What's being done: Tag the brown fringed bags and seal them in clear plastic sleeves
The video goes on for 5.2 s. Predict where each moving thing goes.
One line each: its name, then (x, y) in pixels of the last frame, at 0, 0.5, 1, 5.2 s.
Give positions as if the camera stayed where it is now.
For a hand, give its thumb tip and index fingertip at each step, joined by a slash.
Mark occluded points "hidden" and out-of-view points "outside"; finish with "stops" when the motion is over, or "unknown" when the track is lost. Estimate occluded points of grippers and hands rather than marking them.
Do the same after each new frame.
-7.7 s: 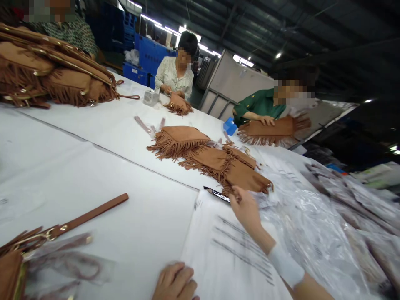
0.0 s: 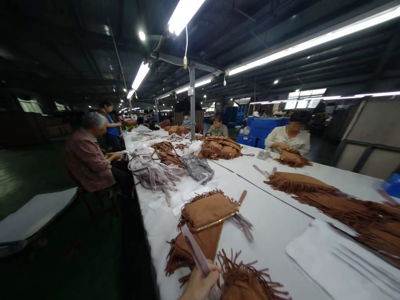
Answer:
brown fringed bag: (245, 290) outside outside hidden
left hand: (219, 271)/(219, 274) (199, 275)/(201, 285) (193, 265)/(194, 261) unknown

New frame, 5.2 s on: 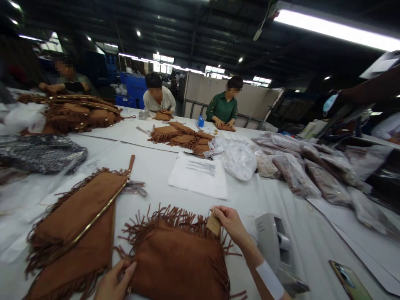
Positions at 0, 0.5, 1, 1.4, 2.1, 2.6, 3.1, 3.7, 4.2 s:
kraft paper hang tag: (214, 223) outside hidden hidden hidden hidden hidden hidden hidden
right hand: (213, 206)/(211, 215) (170, 271)/(167, 279) (165, 290)/(158, 283) outside (145, 265)/(143, 272) (135, 273)/(133, 281) (129, 274)/(125, 281) (129, 275)/(126, 279) (125, 275)/(121, 280)

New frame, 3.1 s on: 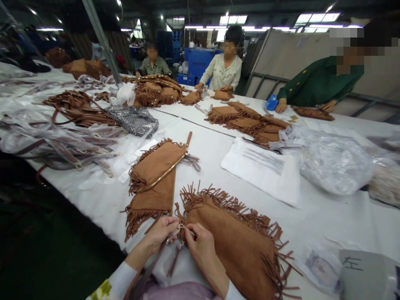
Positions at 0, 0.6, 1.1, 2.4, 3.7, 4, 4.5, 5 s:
brown fringed bag: (233, 246) (232, 246) (231, 242) (233, 239) (234, 241) (231, 244) (236, 245) (240, 255)
kraft paper hang tag: hidden hidden hidden hidden hidden (183, 215) (160, 209) (162, 217)
left hand: (182, 221)/(181, 224) (182, 221)/(181, 225) (182, 221)/(179, 228) (182, 217)/(181, 221) (191, 220)/(193, 218) (184, 204)/(186, 206) (157, 199)/(158, 195) (190, 234)/(186, 246)
right hand: (188, 229)/(184, 232) (187, 230)/(184, 231) (184, 228)/(181, 230) (186, 216)/(186, 223) (190, 223)/(185, 231) (196, 257)/(194, 233) (209, 247)/(205, 235) (213, 249)/(206, 240)

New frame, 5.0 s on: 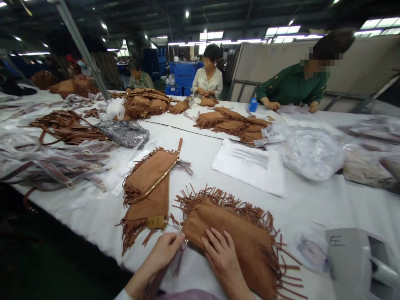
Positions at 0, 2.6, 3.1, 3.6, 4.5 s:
kraft paper hang tag: (156, 222) hidden hidden (176, 227) (206, 229)

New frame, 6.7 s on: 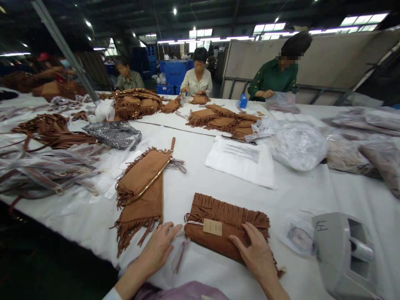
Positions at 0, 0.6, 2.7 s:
left hand: (167, 246)/(180, 226) (175, 247)/(192, 242) unknown
right hand: (233, 235)/(242, 223) (233, 235)/(242, 223) (233, 248)/(232, 252)

